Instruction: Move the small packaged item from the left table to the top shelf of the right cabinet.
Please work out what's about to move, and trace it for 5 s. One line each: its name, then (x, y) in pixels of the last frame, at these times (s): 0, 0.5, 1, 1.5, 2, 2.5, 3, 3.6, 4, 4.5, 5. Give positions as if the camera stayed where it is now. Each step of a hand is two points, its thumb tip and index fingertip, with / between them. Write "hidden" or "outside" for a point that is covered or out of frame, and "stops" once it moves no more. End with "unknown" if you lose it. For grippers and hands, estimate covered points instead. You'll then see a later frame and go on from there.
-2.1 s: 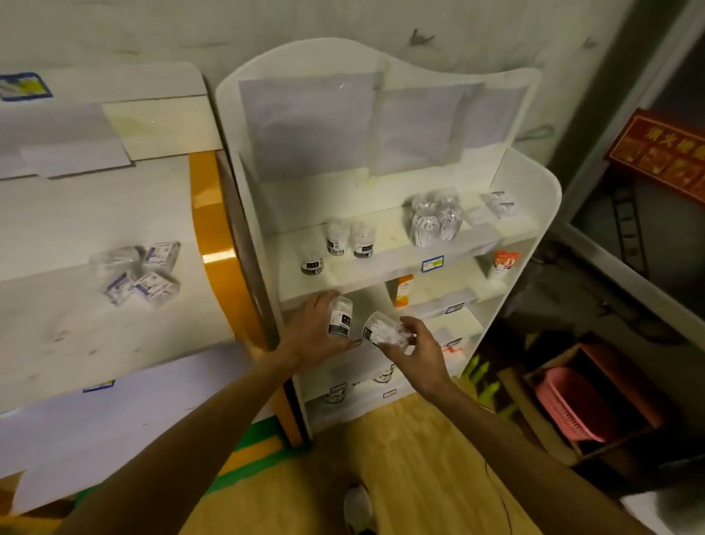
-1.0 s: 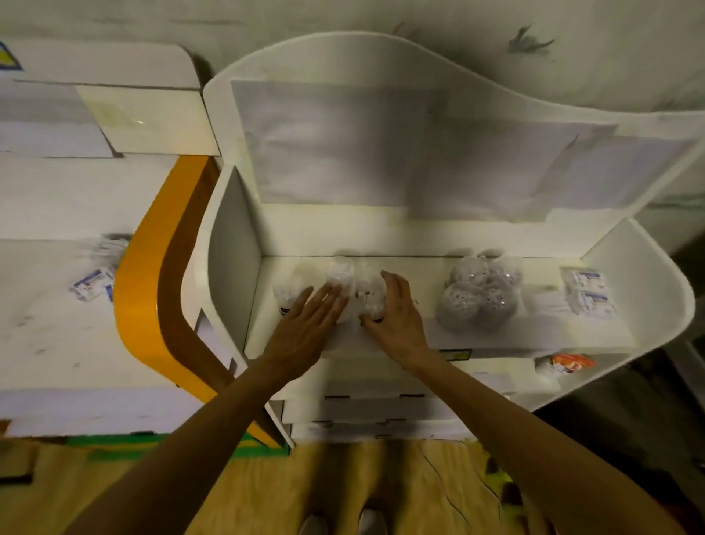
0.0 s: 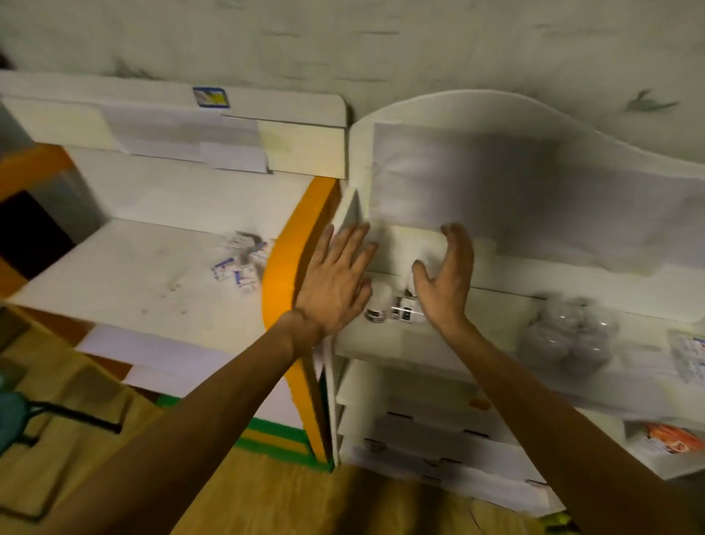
small white and blue packet: (225, 268) (225, 268) (225, 268) (225, 268) (195, 265) (163, 350) (292, 413) (563, 496) (611, 442) (657, 387) (658, 369)
small white and blue packet: (246, 277) (246, 277) (246, 277) (224, 275) (220, 286) (184, 358) (329, 478) outside outside outside outside
left hand: (371, 279)/(372, 241) (145, 339)/(135, 300) (104, 341)/(95, 302) (196, 275)/(195, 245) (180, 267)/(182, 247) (143, 346)/(156, 330) (270, 422)/(290, 392) (559, 504)/(548, 478) (616, 447)/(608, 430) (668, 387)/(646, 371) (650, 377)/(643, 339)
right hand: (419, 261)/(443, 232) (169, 292)/(175, 251) (188, 314)/(208, 280) (209, 284)/(217, 271) (207, 294)/(216, 282) (170, 363)/(191, 349) (314, 474)/(343, 463) outside outside/(648, 534) (696, 417)/outside (690, 397)/(684, 376)

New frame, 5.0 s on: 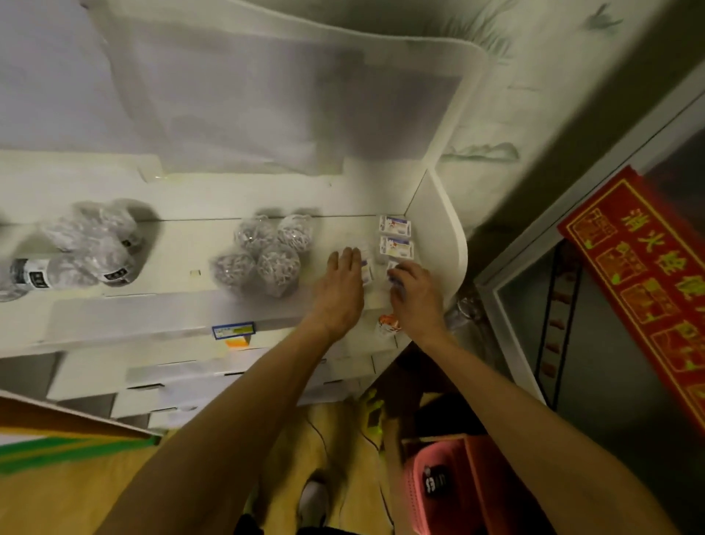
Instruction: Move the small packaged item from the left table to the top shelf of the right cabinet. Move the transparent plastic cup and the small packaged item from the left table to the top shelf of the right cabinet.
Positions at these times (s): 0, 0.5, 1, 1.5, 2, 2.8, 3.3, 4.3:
small white and blue packet: (395, 274) (407, 275) (420, 274) stops
left hand: (357, 283)/(352, 247) (367, 282)/(363, 251) outside outside outside outside outside outside
right hand: (394, 290)/(390, 273) (403, 291)/(402, 270) (160, 289)/(140, 262) outside outside outside outside outside

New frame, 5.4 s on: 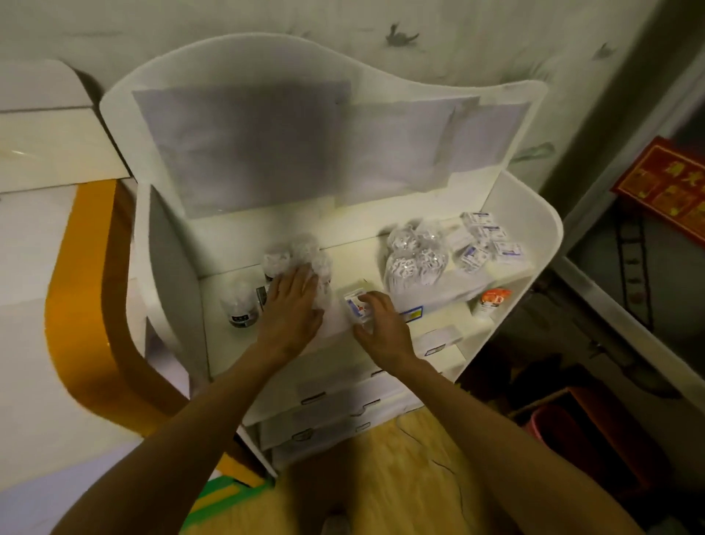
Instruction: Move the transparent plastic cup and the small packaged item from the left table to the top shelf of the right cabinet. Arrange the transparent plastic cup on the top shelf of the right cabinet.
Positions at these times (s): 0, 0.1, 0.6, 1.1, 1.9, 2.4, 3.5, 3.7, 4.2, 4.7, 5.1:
clear plastic cup with black label: (319, 293) (317, 290) (300, 294) (300, 294) (300, 294) (300, 294) hidden hidden hidden hidden hidden
small white and blue packet: (358, 306) (354, 305) (437, 265) (502, 271) (487, 253) stops
left hand: (320, 313)/(311, 276) (318, 310)/(310, 273) (406, 265)/(405, 240) (479, 291)/(476, 253) (494, 276)/(489, 254) (393, 239)/(375, 222) (253, 301)/(236, 283) (252, 302)/(235, 282) (250, 312)/(235, 286) (250, 322)/(236, 292) (246, 342)/(235, 289)
right hand: (352, 327)/(360, 299) (349, 324)/(354, 298) (434, 280)/(443, 261) (499, 276)/(509, 263) (495, 261)/(493, 247) (433, 234)/(427, 216) (299, 306)/(290, 280) (288, 301)/(286, 275) (283, 303)/(259, 278) (264, 314)/(258, 284) (263, 313)/(260, 279)

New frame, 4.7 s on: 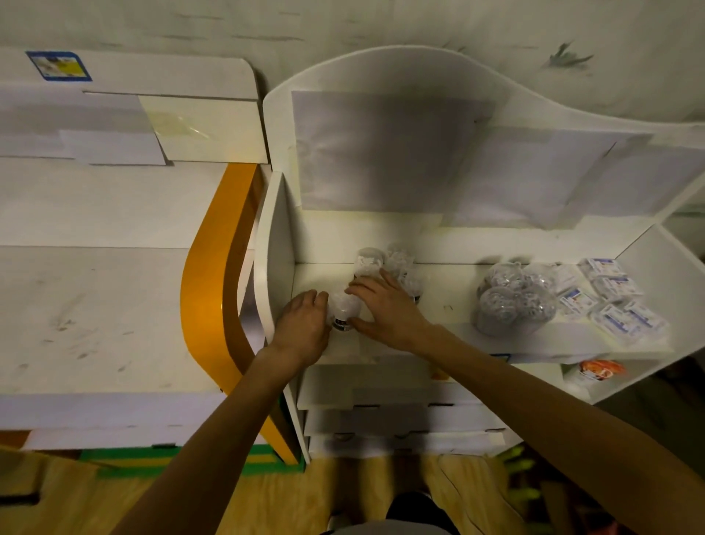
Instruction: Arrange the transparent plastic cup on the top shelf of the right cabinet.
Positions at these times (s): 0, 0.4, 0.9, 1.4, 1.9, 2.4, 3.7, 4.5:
clear plastic cup with black label: (344, 310) (347, 312) (356, 326) stops
clear plastic cup with black label: (410, 286) (410, 286) (410, 286) (410, 286) (410, 286) (410, 286) (393, 288) (366, 290)
left hand: (331, 322)/(326, 290) (323, 339)/(326, 286) (328, 338)/(328, 289) (341, 317)/(339, 281) (352, 350)/(358, 304) (348, 350)/(353, 305) stops
right hand: (346, 319)/(348, 287) (345, 317)/(351, 283) (356, 332)/(362, 294) (400, 330)/(406, 293) (390, 323)/(398, 295) (385, 329)/(399, 294) (391, 289)/(399, 270) (356, 276)/(367, 279)

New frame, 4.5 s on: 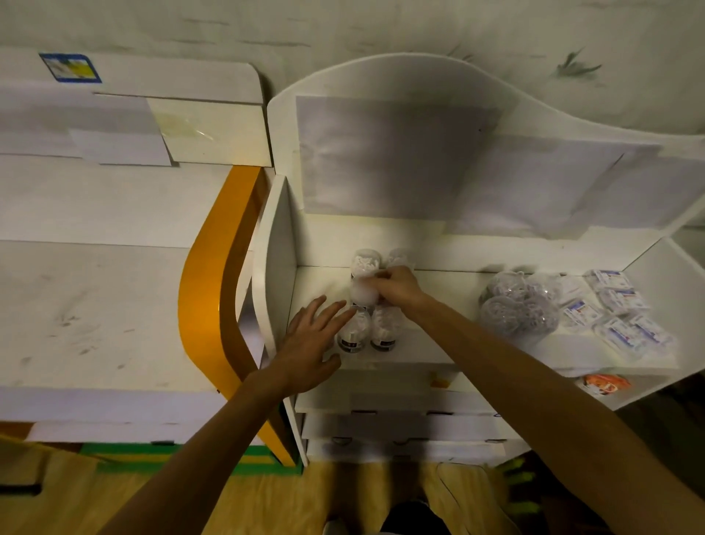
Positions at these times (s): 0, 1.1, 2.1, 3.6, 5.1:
clear plastic cup with black label: (365, 293) (306, 293) stops
clear plastic cup with black label: (366, 265) (366, 265) (345, 283) (339, 298) (339, 298)
clear plastic cup with black label: (399, 260) (399, 260) (399, 260) (399, 269) (374, 306)
left hand: (340, 356)/(350, 307) (339, 356)/(351, 307) (337, 359)/(348, 306) (340, 357)/(349, 304) (358, 332)/(349, 282)
right hand: (356, 279)/(366, 282) (314, 273)/(314, 271) (343, 287)/(340, 269) (391, 278)/(399, 251) (376, 292)/(375, 293)

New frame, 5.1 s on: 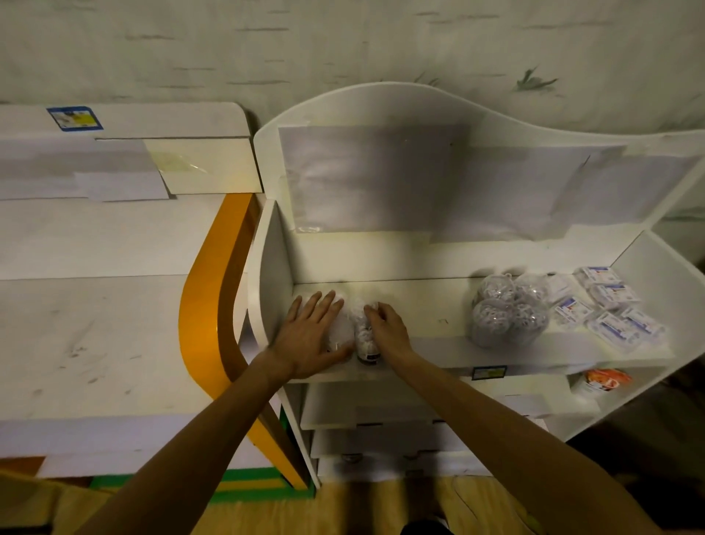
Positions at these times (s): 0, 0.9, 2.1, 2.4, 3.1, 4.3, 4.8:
clear plastic cup with black label: (339, 334) (333, 342) (329, 351) stops
clear plastic cup with black label: (368, 344) (361, 346) (355, 345) (359, 354) (359, 354) (360, 359) (362, 349)
left hand: (353, 344)/(341, 296) (350, 353)/(335, 305) (338, 365)/(312, 323) (331, 395)/(323, 350) (342, 399)/(327, 347) (344, 368)/(321, 307) (345, 364)/(323, 302)
right hand: (368, 304)/(369, 305) (362, 306)/(362, 309) (335, 345)/(341, 309) (327, 311)/(322, 288) (314, 310)/(313, 287) (333, 329)/(331, 301) (354, 334)/(361, 289)

